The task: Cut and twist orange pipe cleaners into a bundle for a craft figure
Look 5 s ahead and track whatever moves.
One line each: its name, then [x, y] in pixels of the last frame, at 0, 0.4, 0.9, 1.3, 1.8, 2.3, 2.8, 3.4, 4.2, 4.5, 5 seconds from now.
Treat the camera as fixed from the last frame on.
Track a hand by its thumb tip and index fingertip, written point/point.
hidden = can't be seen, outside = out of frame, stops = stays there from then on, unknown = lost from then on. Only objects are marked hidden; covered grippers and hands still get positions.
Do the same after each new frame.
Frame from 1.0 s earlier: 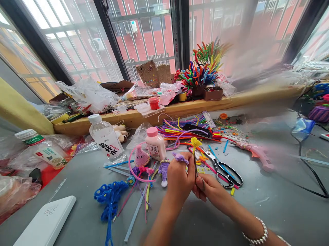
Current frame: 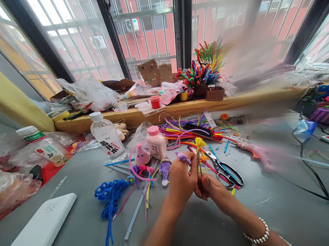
right hand: [205, 175]/[199, 196] [203, 173]/[201, 194] [198, 173]/[204, 192] [201, 174]/[198, 189] [198, 174]/[202, 190] [195, 171]/[204, 188] [192, 172]/[202, 188] [198, 174]/[200, 186] [196, 173]/[204, 185] [195, 172]/[204, 186] [193, 171]/[204, 187]

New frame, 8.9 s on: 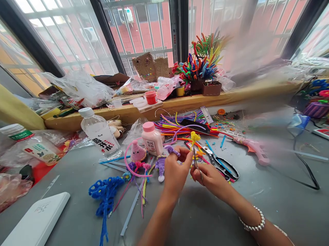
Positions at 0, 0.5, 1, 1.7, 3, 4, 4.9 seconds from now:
yellow pipe cleaner flower: [194, 139] [192, 139] [193, 140] [194, 138] [198, 145] [199, 147] [200, 147]
left hand: [192, 153]/[190, 157] [191, 152]/[190, 157] [190, 153]/[190, 158] [190, 152]/[191, 157] [184, 151]/[186, 151] [185, 152]/[187, 154] [186, 153]/[187, 155]

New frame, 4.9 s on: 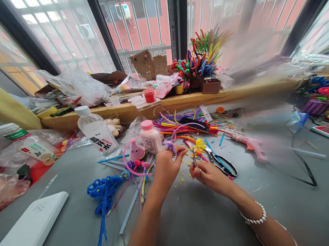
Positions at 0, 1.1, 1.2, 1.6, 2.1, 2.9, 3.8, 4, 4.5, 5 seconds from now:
yellow pipe cleaner flower: [198, 146] [192, 142] [189, 141] [186, 140] [187, 140] [183, 140] [189, 140] [189, 140] [187, 138] [186, 137]
left hand: [185, 152]/[186, 153] [190, 157]/[190, 158] [190, 156]/[189, 158] [191, 154]/[189, 158] [191, 154]/[189, 161] [191, 153]/[188, 163] [191, 153]/[192, 162] [190, 152]/[191, 162] [189, 151]/[190, 161] [191, 151]/[190, 157]
right hand: [191, 167]/[196, 179] [191, 170]/[195, 181] [190, 170]/[195, 182] [192, 172]/[200, 181] [187, 173]/[202, 180] [187, 169]/[202, 181] [193, 171]/[198, 179] [192, 170]/[200, 178] [189, 168]/[202, 179] [191, 163]/[202, 178]

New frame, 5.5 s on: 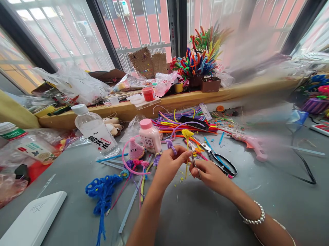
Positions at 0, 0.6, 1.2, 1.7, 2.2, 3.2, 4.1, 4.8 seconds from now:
left hand: [192, 152]/[189, 159] [193, 153]/[189, 160] [191, 152]/[189, 159] [192, 152]/[189, 160] [192, 151]/[189, 159] [192, 151]/[189, 159] [188, 149]/[189, 157] [187, 148]/[188, 156]

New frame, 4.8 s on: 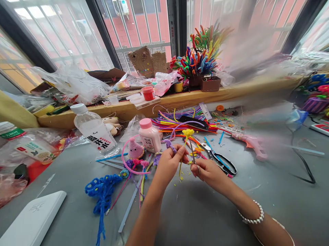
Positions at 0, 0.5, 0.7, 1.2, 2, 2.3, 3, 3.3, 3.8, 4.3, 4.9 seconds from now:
yellow pipe cleaner flower: [188, 136] [191, 137] [191, 136] [188, 136] [188, 137] [188, 136] [175, 135] [172, 138] stops
small silver scissors: [194, 159] [194, 159] [194, 158] [195, 157] [194, 159] [195, 159] [205, 160] [203, 163] [203, 162] [206, 159] [207, 157]
left hand: [187, 147]/[188, 156] [188, 149]/[189, 155] [187, 148]/[188, 155] [185, 148]/[188, 155] [187, 148]/[189, 155] [187, 147]/[187, 155] [184, 146]/[183, 144] [179, 143]/[178, 143] [178, 143]/[180, 139] [176, 143]/[174, 141] [176, 144]/[179, 141]
right hand: [189, 164]/[197, 177] [189, 165]/[197, 177] [189, 163]/[199, 176] [189, 161]/[202, 175] [188, 164]/[201, 176] [189, 165]/[197, 176] [188, 166]/[194, 170] [187, 168]/[192, 175] [187, 168]/[191, 174] [193, 165]/[196, 176] [195, 165]/[201, 178]

